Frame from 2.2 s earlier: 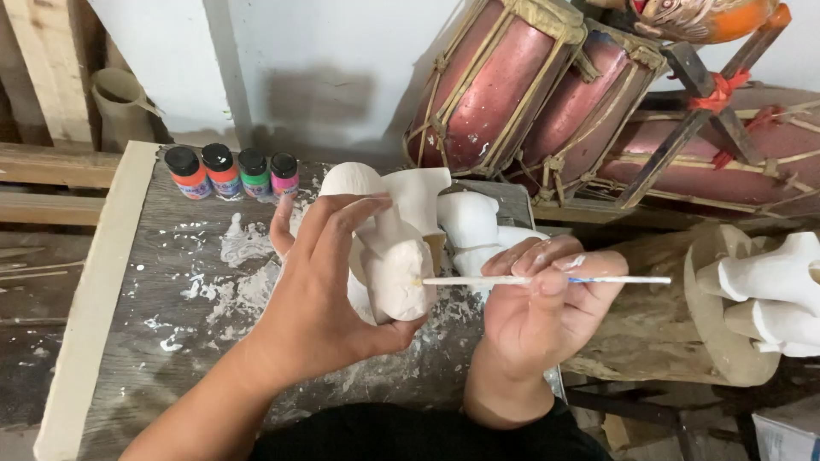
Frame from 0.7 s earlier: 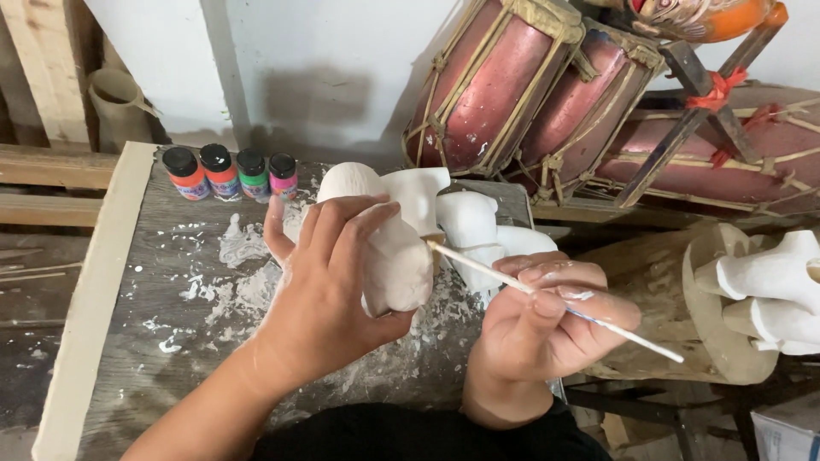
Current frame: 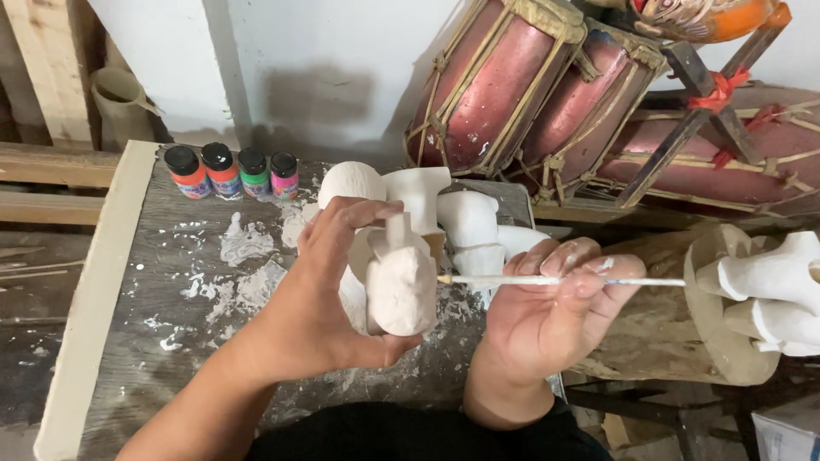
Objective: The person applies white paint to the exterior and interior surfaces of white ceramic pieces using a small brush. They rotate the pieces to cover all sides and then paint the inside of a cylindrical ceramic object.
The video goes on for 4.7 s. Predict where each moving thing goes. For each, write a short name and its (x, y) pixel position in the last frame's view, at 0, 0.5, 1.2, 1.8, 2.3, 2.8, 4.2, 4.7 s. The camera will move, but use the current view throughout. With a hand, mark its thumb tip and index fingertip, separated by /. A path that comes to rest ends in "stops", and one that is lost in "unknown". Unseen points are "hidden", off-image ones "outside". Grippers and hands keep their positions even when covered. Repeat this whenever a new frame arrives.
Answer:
white ceramic figurine head: (400, 282) (400, 287) (397, 291) (393, 282) (342, 228) (362, 236) (377, 243) (378, 246)
thin white paintbrush: (561, 280) (536, 285) (541, 282) (546, 278) (422, 232) (410, 240) (525, 287) (525, 293)
left hand: (410, 340)/(396, 212) (410, 341)/(397, 212) (407, 346)/(397, 219) (403, 336)/(387, 207) (378, 264)/(292, 164) (391, 281)/(329, 175) (404, 290)/(342, 192) (404, 294)/(342, 191)
right hand: (589, 277)/(590, 276) (552, 282)/(565, 280) (560, 278)/(570, 277) (562, 275)/(574, 274) (425, 228)/(417, 231) (403, 247)/(405, 249) (560, 294)/(563, 280) (569, 304)/(567, 289)

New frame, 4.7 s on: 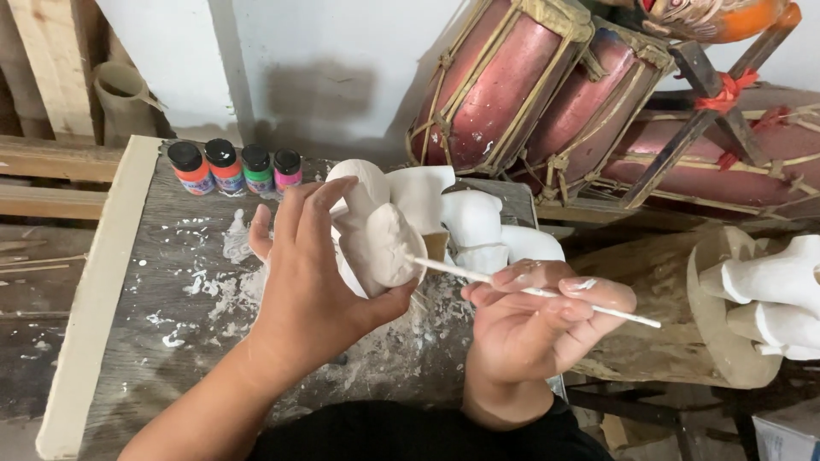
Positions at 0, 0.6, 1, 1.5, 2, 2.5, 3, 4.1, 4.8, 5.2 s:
white ceramic figurine head: (384, 242) (385, 246) (385, 246) (366, 235) (367, 232) (368, 234) (371, 237) (386, 249) stops
thin white paintbrush: (533, 291) (518, 295) (523, 294) (544, 260) (409, 230) (419, 251) (489, 202) (529, 271) stops
left hand: (410, 290)/(348, 186) (408, 295)/(350, 187) (407, 295)/(350, 187) (398, 284)/(329, 177) (398, 280)/(327, 174) (399, 281)/(327, 176) (402, 279)/(330, 181) (415, 301)/(352, 196) (416, 303)/(358, 195) (416, 302)/(359, 195)
right hand: (578, 302)/(575, 287) (549, 300)/(553, 290) (559, 308)/(566, 295) (585, 261)/(579, 250) (411, 241)/(402, 235) (412, 256)/(415, 257) (519, 181)/(505, 193) (567, 265)/(576, 269) (565, 274)/(570, 266) (576, 275)/(575, 266)

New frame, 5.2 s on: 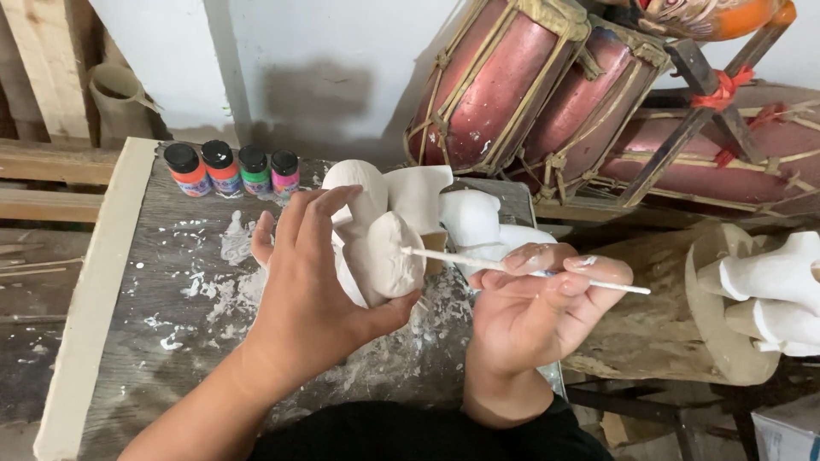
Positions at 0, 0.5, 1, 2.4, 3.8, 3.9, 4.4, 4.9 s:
thin white paintbrush: (525, 270) (530, 270) (511, 280) (555, 278) (541, 312) (534, 315) (519, 315) (538, 312)
right hand: (572, 276)/(572, 267) (581, 268)/(581, 267) (553, 289)/(557, 281) (616, 287)/(620, 269) (585, 327)/(599, 319) (580, 328)/(584, 319) (564, 327)/(563, 315) (586, 327)/(593, 313)

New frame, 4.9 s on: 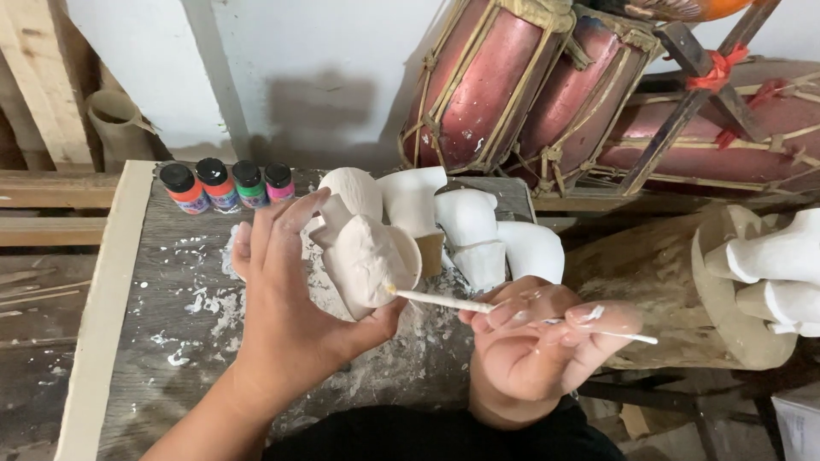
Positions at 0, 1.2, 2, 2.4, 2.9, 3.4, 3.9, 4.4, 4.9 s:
white ceramic figurine head: (364, 259) (373, 276) (376, 277) (365, 285) (341, 272) (342, 265) (346, 258) (327, 229) (314, 220)
thin white paintbrush: (521, 315) (540, 306) (540, 311) (526, 245) (408, 275) (401, 257) stops
left hand: (400, 306)/(329, 202) (395, 322)/(348, 209) (400, 325)/(347, 214) (386, 343)/(342, 208) (341, 254)/(351, 196) (328, 237)/(368, 202) (325, 267)/(366, 214) (249, 213)/(347, 206) (211, 214)/(340, 189)
right hand: (568, 328)/(578, 312) (599, 311)/(602, 297) (598, 320)/(600, 300) (561, 231)/(557, 222) (390, 284)/(388, 285) (391, 266)/(392, 274) (400, 265)/(398, 269) (396, 265)/(404, 269) (384, 265)/(396, 270)

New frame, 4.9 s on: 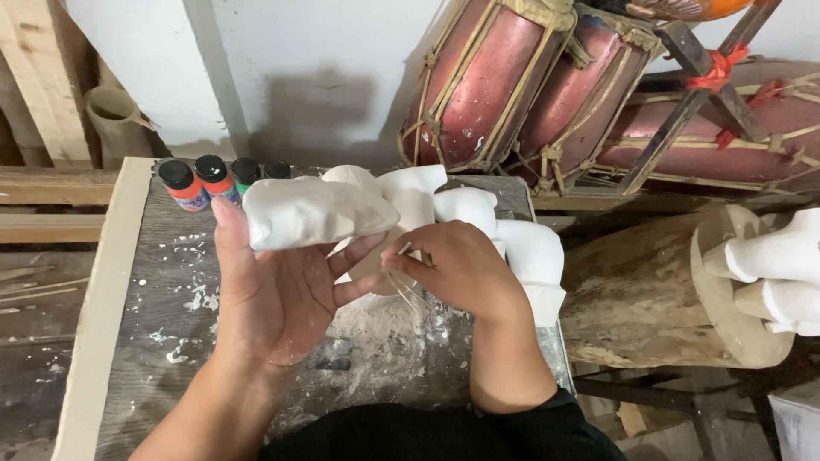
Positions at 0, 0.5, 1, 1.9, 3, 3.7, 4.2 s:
white ceramic figurine head: (315, 214) (330, 251) (364, 264) (365, 250) stops
thin white paintbrush: (404, 250) (403, 266) (416, 256) (417, 265) (481, 304) (506, 305) (482, 311)
left hand: (212, 206)/(342, 184) (398, 328)/(238, 177) (418, 337)/(285, 184) (411, 303)/(310, 181) (410, 300)/(303, 171) (410, 298)/(305, 170) (419, 310)/(311, 177)
right hand: (385, 260)/(397, 266) (399, 273)/(392, 283) (419, 263)/(396, 266) (413, 278)/(388, 273) (534, 327)/(515, 305) (562, 328)/(545, 307) (548, 342)/(517, 315)

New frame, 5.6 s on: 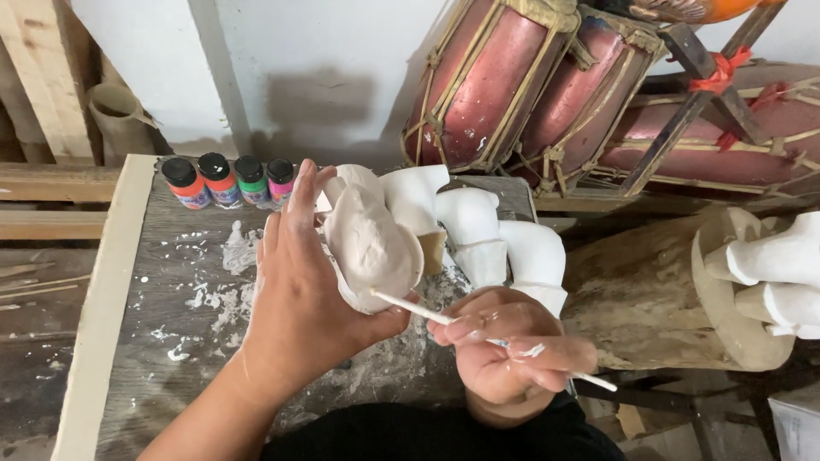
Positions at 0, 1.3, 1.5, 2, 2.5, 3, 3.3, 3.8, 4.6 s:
thin white paintbrush: (493, 339) (492, 320) (515, 316) (503, 300) (512, 288) (511, 295) (528, 304) (529, 308) (547, 295)
right hand: (561, 388)/(528, 348) (552, 368)/(533, 324) (568, 335)/(551, 317) (557, 324)/(550, 305) (552, 289)/(556, 270) (545, 300)/(553, 287) (566, 306)/(573, 294) (556, 311)/(573, 300) (586, 297)/(589, 280)

